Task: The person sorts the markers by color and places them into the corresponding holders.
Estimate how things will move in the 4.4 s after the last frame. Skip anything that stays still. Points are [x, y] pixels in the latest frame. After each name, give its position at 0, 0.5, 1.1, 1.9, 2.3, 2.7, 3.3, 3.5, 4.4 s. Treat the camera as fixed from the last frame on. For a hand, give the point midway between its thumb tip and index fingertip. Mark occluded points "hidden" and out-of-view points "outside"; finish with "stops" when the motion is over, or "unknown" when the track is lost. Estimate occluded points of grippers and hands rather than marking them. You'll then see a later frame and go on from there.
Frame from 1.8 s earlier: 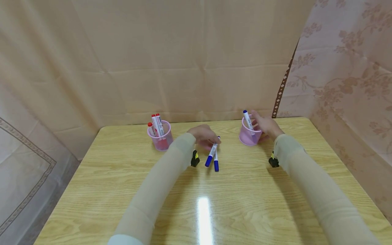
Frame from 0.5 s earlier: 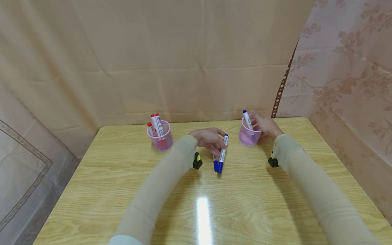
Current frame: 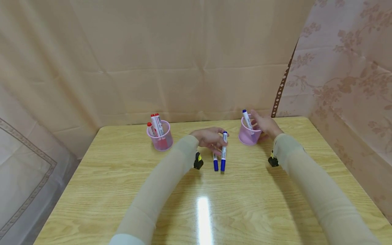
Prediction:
white marker with blue cap: [224, 151] [227, 150] [232, 151] [233, 150] [236, 147] [237, 147] [241, 147] [239, 145] [244, 129]
left hand: [228, 141] [231, 140] [235, 140] [238, 139] [241, 137] [242, 136] [247, 138] [246, 136] [247, 117]

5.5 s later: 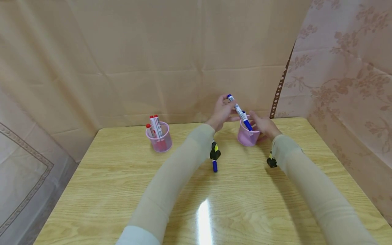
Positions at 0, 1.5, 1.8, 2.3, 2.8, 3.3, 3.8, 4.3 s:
white marker with blue cap: [239, 112] [239, 112] [240, 113] [241, 115] [242, 118] [243, 120] [244, 121] [246, 122]
left hand: [235, 98] [235, 99] [235, 100] [238, 102] [238, 104] [240, 107] [242, 108] [245, 111]

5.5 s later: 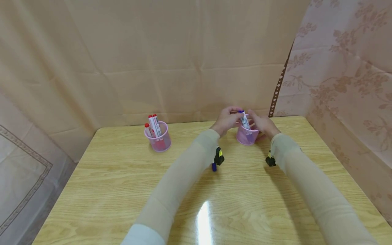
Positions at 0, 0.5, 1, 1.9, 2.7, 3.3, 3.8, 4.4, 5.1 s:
left hand: [244, 112] [244, 114] [246, 115] [245, 116] [243, 114] [237, 115] [228, 119] [218, 134] [215, 144]

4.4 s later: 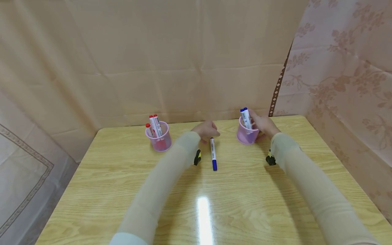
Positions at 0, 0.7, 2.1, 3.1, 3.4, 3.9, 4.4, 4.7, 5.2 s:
left hand: [218, 133] [215, 144] [214, 148] [214, 148] [214, 148] [213, 148] [213, 149] [215, 148] [220, 150]

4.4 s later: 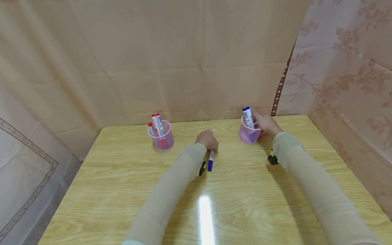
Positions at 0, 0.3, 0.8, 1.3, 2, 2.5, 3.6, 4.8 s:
white marker with blue cap: [212, 155] [213, 155] [218, 154] [219, 155] [224, 155] [226, 154] [233, 144] [239, 125]
left hand: [215, 148] [217, 148] [222, 149] [224, 149] [231, 148] [235, 147] [243, 134] [240, 114]

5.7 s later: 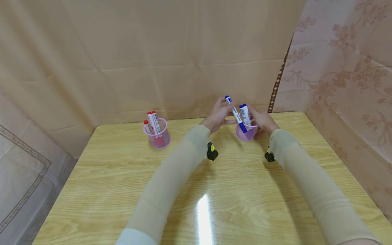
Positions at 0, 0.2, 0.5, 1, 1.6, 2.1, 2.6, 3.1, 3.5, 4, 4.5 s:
white marker with blue cap: [236, 114] [236, 113] [235, 111] [233, 108] [234, 108] [237, 110] [241, 114] [242, 116] [243, 117] [245, 119] [250, 120]
left hand: [234, 102] [232, 100] [230, 98] [228, 95] [231, 97] [235, 97] [239, 101] [242, 103] [242, 105] [244, 106] [251, 109]

